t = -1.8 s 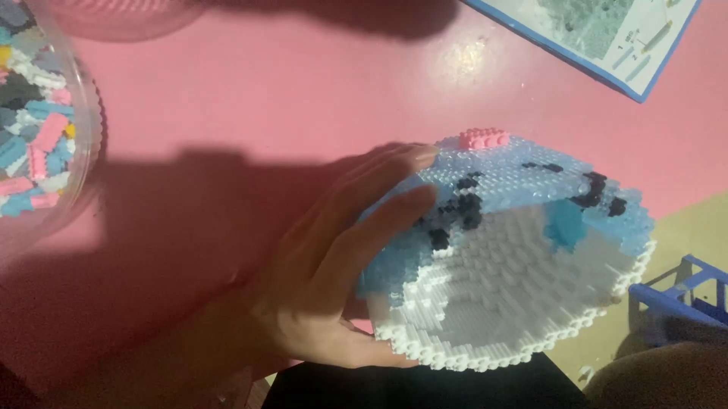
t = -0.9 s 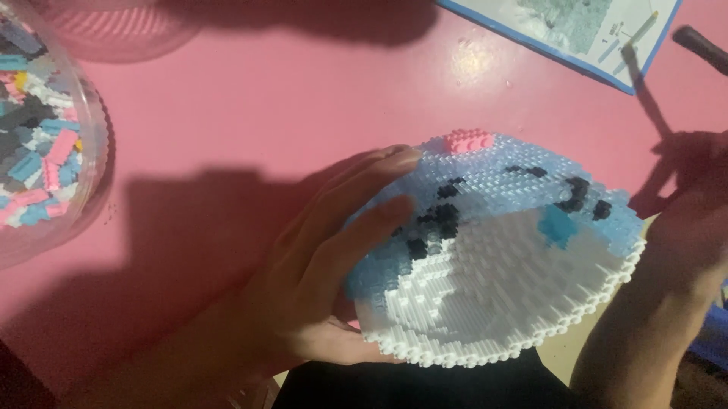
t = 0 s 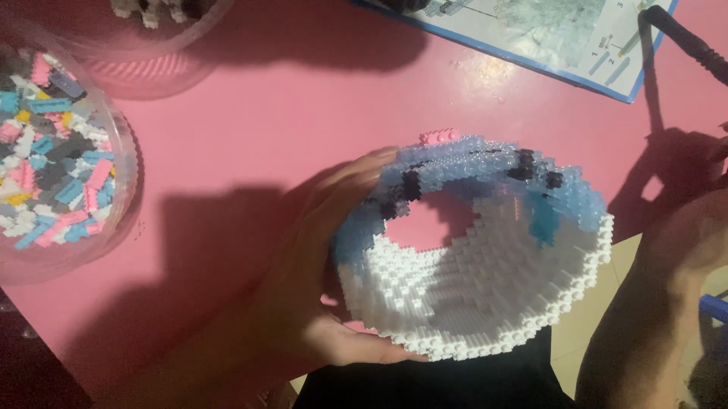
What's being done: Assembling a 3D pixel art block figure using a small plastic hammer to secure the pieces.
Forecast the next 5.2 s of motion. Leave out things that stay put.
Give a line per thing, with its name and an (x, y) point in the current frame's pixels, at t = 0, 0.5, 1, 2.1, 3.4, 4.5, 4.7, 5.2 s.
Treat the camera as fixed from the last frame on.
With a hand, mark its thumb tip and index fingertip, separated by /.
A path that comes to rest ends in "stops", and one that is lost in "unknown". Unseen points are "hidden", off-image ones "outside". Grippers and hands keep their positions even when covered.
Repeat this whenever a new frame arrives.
blue and white hollow block model: (471, 247) (479, 255) (474, 255) (469, 244) (467, 252) (417, 259) (418, 272) (406, 259)
small black plastic hammer: (694, 45) (614, 181) (546, 296) (455, 299) hidden (654, 94) stops
left hand: (423, 366)/(376, 178) (408, 363)/(389, 178) (414, 367)/(382, 172) (417, 359)/(381, 172) (411, 356)/(368, 159) (337, 301)/(369, 255) outside/(380, 275) (353, 361)/(359, 183)

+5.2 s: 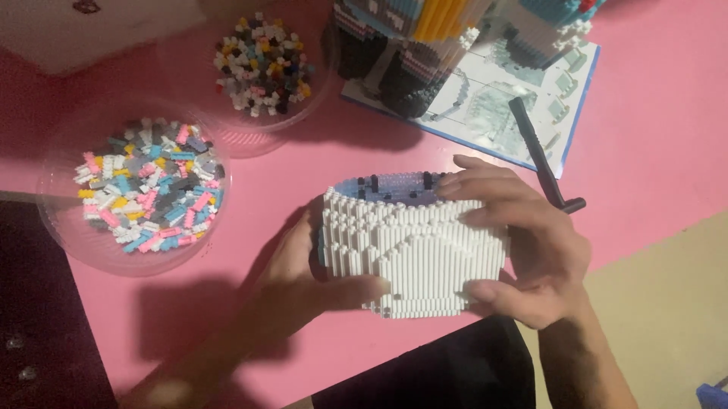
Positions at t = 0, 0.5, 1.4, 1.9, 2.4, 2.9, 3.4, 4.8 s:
blue and white hollow block model: (412, 243) (414, 243) (421, 238) (414, 218) (420, 186) (419, 186) (425, 181) (421, 172)
left hand: (385, 286)/(381, 209) (389, 284)/(375, 203) (408, 308)/(388, 212) (398, 293)/(382, 212) (384, 255)/(385, 259) (389, 266)/(326, 159) (386, 253)/(341, 144) (377, 234)/(327, 153)
right hand: (467, 289)/(471, 222) (460, 303)/(469, 210) (461, 291)/(469, 205) (450, 286)/(460, 207) (439, 264)/(460, 258) (475, 261)/(533, 165) (452, 254)/(483, 168) (448, 254)/(480, 174)

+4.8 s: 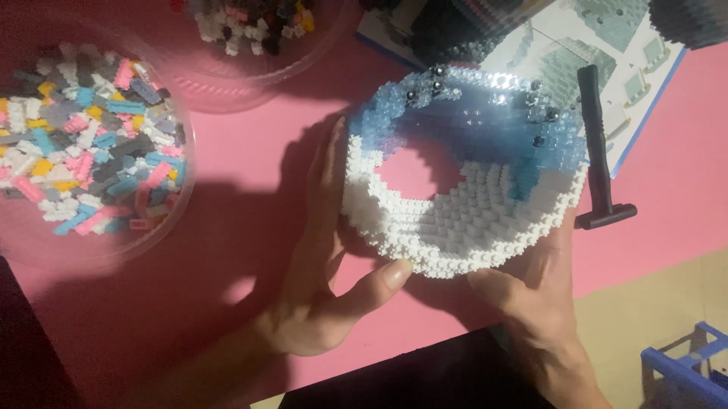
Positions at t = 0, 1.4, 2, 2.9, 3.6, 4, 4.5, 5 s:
blue and white hollow block model: (464, 173) (470, 173) (461, 185) (450, 185) (446, 189) (456, 200) (453, 197) (453, 193)
small black plastic hammer: (597, 156) (597, 156) (595, 155) (660, 336) (529, 292) (530, 278) (577, 332) (662, 379)
left hand: (395, 258)/(335, 133) (410, 262)/(381, 182) (387, 320)/(314, 163) (404, 254)/(375, 221) (429, 291)/(346, 155) (423, 294)/(341, 165) (437, 286)/(347, 180) (431, 277)/(345, 178)
right hand: (475, 272)/(526, 167) (478, 265)/(532, 148) (571, 191)/(612, 175) (676, 401)/(644, 345) (538, 355)/(541, 284) (556, 332)/(531, 343) (615, 372)/(590, 357) (645, 367)/(635, 389)

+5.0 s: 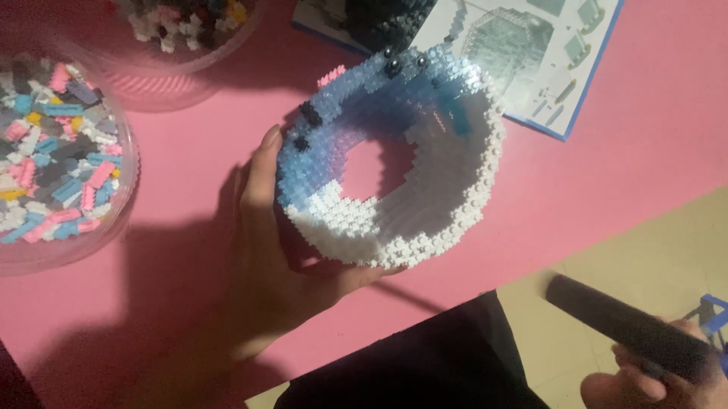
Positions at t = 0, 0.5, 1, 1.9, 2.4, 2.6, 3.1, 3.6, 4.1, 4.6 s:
blue and white hollow block model: (390, 157) (383, 157) (385, 158) (382, 154) (387, 156) (386, 158) (373, 162) (382, 185) (381, 182) (389, 203)
small black plastic hammer: (637, 332) (546, 277) (553, 277) (567, 174) (559, 172) (564, 164) (561, 117) stops
left hand: (387, 250)/(275, 149) (388, 240)/(293, 164) (389, 248)/(275, 150) (370, 264)/(263, 122) (390, 262)/(268, 139) (392, 262)/(264, 145) (390, 264)/(249, 143) (365, 298)/(276, 156) (351, 295)/(282, 154) (350, 308)/(304, 150)
right hand: (621, 323)/(614, 347) (607, 351)/(589, 328) (603, 312)/(587, 313) (593, 209)/(587, 219) (583, 203)/(589, 218) (588, 198)/(590, 213) (554, 203)/(615, 171) (424, 293)/(520, 145) (419, 295)/(517, 152) (415, 320)/(533, 217)

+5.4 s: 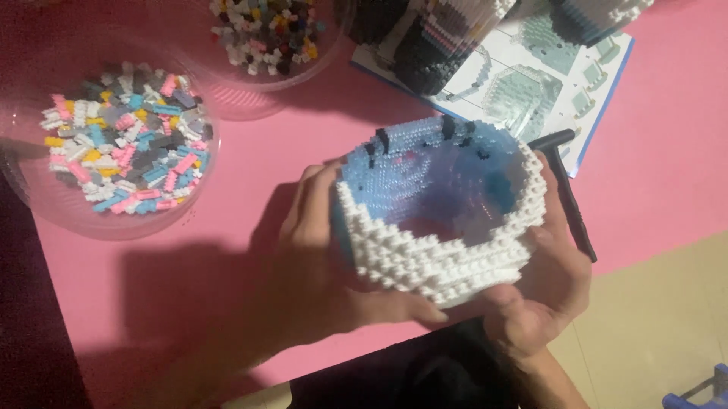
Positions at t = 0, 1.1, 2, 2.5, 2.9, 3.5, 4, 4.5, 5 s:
blue and white hollow block model: (439, 209) (471, 206) (480, 213) (479, 240) (480, 250) (468, 262) (446, 252) (455, 253) (411, 178)
left hand: (434, 309)/(351, 161) (476, 336)/(367, 164) (465, 328)/(373, 187) (496, 357)/(376, 177) (481, 327)/(402, 196) (483, 324)/(436, 218) (499, 299)/(423, 211) (495, 333)/(446, 206) (449, 228)/(465, 224)
right hand: (497, 292)/(536, 234) (501, 307)/(571, 186) (547, 272)/(570, 159) (574, 280)/(546, 160) (569, 268)/(522, 160) (556, 251)/(479, 170) (544, 320)/(534, 191) (463, 343)/(488, 262) (466, 277)/(469, 251)

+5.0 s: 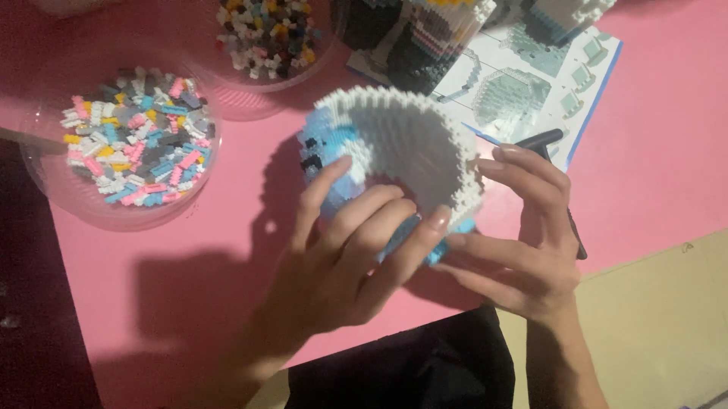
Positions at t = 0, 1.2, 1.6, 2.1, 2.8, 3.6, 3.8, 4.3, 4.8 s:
blue and white hollow block model: (392, 170) (407, 170) (411, 167) (408, 168) (408, 167) (388, 140) (382, 160) (386, 168) (382, 169)
small black plastic hammer: (546, 153) (526, 274) (498, 269) (494, 278) (564, 323) (554, 192) (552, 188) (543, 182) (535, 189)
left hand: (429, 217)/(438, 210) (448, 198)/(451, 95) (454, 195)/(446, 96) (453, 194)/(443, 97) (452, 192)/(442, 92) (414, 219)/(423, 99) (393, 207)/(410, 104) (341, 188)/(417, 83) (367, 215)/(410, 95)
right hand: (446, 265)/(448, 239) (556, 315)/(539, 313) (541, 317)/(537, 322) (542, 323)/(535, 321) (577, 339)/(554, 338) (568, 242)/(551, 247) (563, 237)/(546, 242) (556, 230)/(540, 237) (550, 236)/(534, 242)

